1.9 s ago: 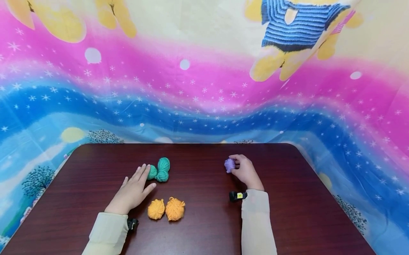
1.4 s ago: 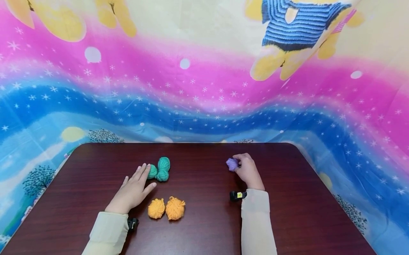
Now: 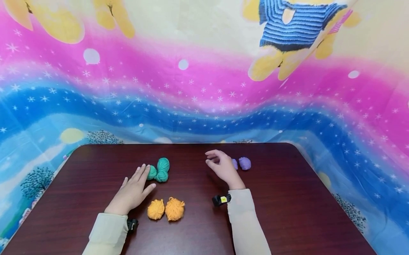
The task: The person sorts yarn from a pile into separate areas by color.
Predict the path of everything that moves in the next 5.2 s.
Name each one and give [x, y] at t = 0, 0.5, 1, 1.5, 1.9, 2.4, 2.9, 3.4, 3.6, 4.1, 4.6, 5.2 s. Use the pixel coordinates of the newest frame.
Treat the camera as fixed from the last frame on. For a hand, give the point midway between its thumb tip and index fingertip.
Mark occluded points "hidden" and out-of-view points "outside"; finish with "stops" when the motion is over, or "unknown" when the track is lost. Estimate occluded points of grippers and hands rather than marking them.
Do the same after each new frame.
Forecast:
long green yarn skein: [162, 170] [162, 170] [162, 170] [162, 170] [162, 170] [163, 170] [166, 172] [170, 168] [172, 166] [182, 163] [191, 167] [205, 182]
right hand: [208, 158] [194, 162] [177, 168] [170, 171] [170, 171] [166, 172] [171, 172] [172, 170] [174, 169] [182, 165] [194, 170] [209, 183]

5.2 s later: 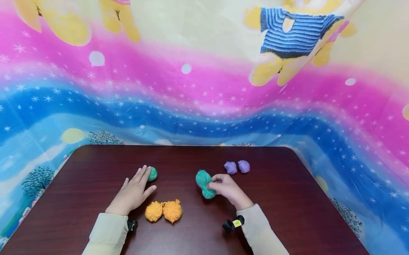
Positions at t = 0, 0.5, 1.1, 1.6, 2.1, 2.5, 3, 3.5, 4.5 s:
long green yarn skein: [205, 184] [215, 183] [221, 185] stops
right hand: [209, 185] [219, 185] [226, 188] [225, 188] [226, 185] [225, 177] [224, 167] [239, 167] [245, 169]

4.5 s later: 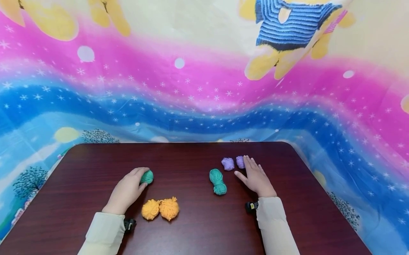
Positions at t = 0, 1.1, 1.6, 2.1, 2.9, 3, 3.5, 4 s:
round green yarn ball: [147, 177] [157, 176] [169, 178] [184, 180] [206, 183] [207, 182] [209, 183] [210, 183]
left hand: [149, 177] [160, 176] [174, 178] [188, 181] [210, 181] stops

